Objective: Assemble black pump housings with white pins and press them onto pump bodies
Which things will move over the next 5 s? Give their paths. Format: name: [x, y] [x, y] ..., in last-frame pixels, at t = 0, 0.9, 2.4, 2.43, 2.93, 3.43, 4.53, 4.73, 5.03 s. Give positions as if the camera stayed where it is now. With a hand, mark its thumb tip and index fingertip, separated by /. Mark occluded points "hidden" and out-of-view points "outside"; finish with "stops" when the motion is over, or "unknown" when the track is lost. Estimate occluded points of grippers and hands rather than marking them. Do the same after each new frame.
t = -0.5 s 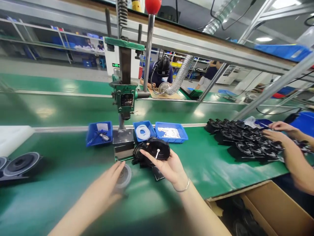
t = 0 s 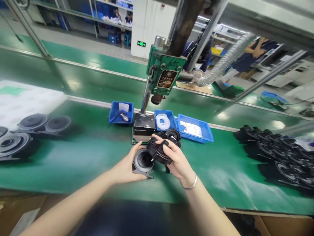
black pump housing with white pin: [160, 151] [144, 160] [145, 161] [144, 162] [150, 114] [153, 112] [146, 122] [135, 162] [129, 166]
round grey-topped pump body: [143, 162] [132, 162] [129, 164] [128, 164] [146, 119] [151, 114] [147, 133] [128, 175] [109, 179]
press lever with red knob: [204, 36] [204, 36] [204, 36] [204, 36] [224, 0] hidden [225, 3] stops
left hand: [146, 178]/[141, 142] [143, 179]/[142, 146] [143, 179]/[145, 152] [143, 180]/[145, 153] [151, 131]/[149, 109] [153, 127]/[150, 107] [145, 141]/[145, 117] [133, 181]/[136, 151] [129, 187]/[121, 164]
right hand: [162, 146]/[157, 142] [142, 159]/[146, 150] [143, 160]/[147, 146] [145, 158]/[150, 144] outside unknown

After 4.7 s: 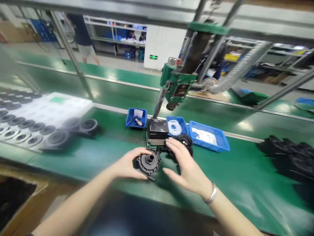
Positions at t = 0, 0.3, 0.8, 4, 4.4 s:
black pump housing with white pin: [149, 161] [143, 165] [144, 166] hidden hidden
black pump housing with white pin: [183, 154] [183, 154] [183, 154] [187, 154] [192, 153]
round grey-topped pump body: [146, 167] [137, 171] [139, 171] hidden hidden
left hand: [147, 178]/[150, 151] [142, 184]/[136, 163] [142, 179]/[134, 179] unknown
right hand: [166, 167]/[167, 143] [140, 181]/[141, 153] [138, 175]/[141, 151] [193, 151]/[190, 152] [199, 150]/[195, 150]

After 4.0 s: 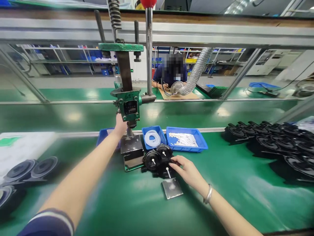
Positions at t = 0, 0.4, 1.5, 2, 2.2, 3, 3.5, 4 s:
black pump housing with white pin: [166, 168] [167, 167] hidden [147, 186] [146, 184] [127, 179] [124, 187] [123, 189]
round grey-topped pump body: [45, 168] [45, 168] [45, 168] [65, 173] [100, 186] [122, 194] [122, 195] [120, 197]

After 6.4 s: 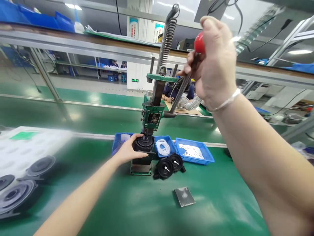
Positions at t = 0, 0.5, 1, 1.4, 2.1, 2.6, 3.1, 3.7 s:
black pump housing with white pin: [145, 141] [146, 142] [146, 141] [147, 142] [150, 201] [149, 207] [151, 206] [152, 205]
round grey-topped pump body: [143, 147] [144, 148] [145, 147] [145, 148] [147, 210] [142, 217] [143, 216] [144, 215]
press lever with red knob: [189, 72] [195, 142] [188, 134] [188, 125] [178, 87] stops
left hand: [147, 155]/[143, 136] [148, 155]/[144, 137] [148, 155]/[144, 137] [149, 155]/[144, 138] [151, 214]/[147, 190] outside/[140, 187] outside/[144, 190] [151, 234]/[145, 190]
right hand: [208, 27]/[201, 26] [198, 153]/[231, 164] [198, 156]/[232, 165] [201, 155]/[235, 156] [172, 194]/[172, 172] [145, 229]/[144, 190] [147, 227]/[140, 197] [148, 227]/[144, 185]

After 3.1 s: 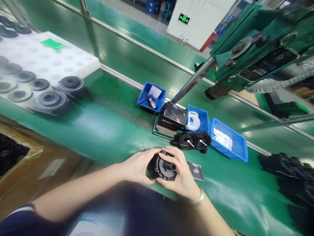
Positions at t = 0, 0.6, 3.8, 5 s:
black pump housing with white pin: [202, 141] [202, 141] [238, 159] [193, 155]
round grey-topped pump body: [51, 101] [51, 101] [60, 105] [166, 162]
left hand: [155, 182]/[163, 151] [158, 182]/[164, 151] [74, 113]/[54, 92] [162, 178]/[166, 141]
right hand: [158, 178]/[160, 156] [159, 179]/[169, 149] [238, 169]/[235, 165] [201, 150]/[192, 145]

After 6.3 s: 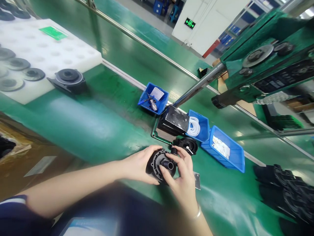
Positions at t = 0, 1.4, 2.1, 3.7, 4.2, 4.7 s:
black pump housing with white pin: [164, 165] [182, 192] [284, 124] hidden outside outside
round grey-topped pump body: [154, 167] [164, 184] [260, 134] hidden outside outside
left hand: [158, 185]/[162, 147] [159, 188]/[169, 162] [188, 130]/[197, 105] unknown
right hand: [163, 166]/[167, 156] [181, 167]/[189, 150] unknown

